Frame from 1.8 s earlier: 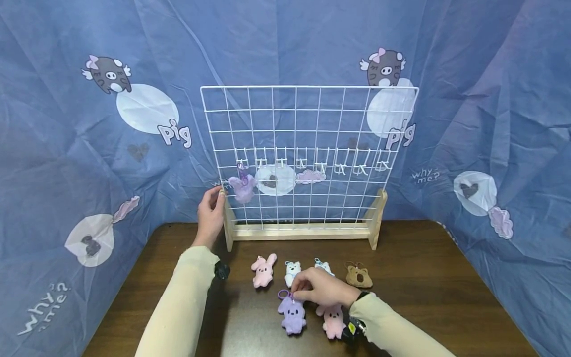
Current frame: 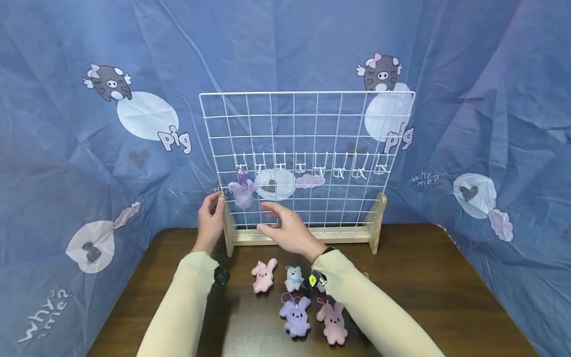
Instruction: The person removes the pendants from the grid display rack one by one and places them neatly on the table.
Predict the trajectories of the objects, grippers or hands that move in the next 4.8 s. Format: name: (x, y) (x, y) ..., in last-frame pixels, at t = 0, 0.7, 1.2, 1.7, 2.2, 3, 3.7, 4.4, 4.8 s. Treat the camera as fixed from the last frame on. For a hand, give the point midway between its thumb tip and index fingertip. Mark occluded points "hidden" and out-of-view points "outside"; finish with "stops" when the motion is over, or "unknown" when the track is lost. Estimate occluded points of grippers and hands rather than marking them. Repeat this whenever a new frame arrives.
purple plush bunny pendant: (242, 192) (242, 192) (242, 191) (243, 190) (246, 200) (240, 201) (237, 202) (234, 216) (242, 240)
right hand: (258, 213) (248, 191) (243, 188) (241, 185) (244, 183) (243, 181) (241, 184) (238, 196) (242, 216)

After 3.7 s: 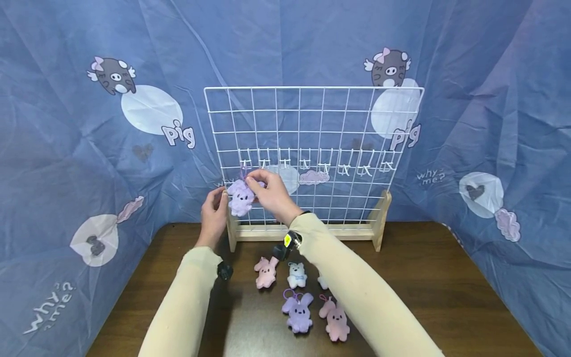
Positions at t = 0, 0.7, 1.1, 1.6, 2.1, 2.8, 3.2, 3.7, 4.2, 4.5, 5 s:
purple plush bunny pendant: (240, 198) (237, 212) (245, 236) (255, 252) (258, 267) (257, 296) (258, 306) (258, 315) stops
right hand: (245, 180) (241, 192) (246, 213) (253, 229) (257, 245) (255, 272) (257, 281) (259, 290) (261, 296) stops

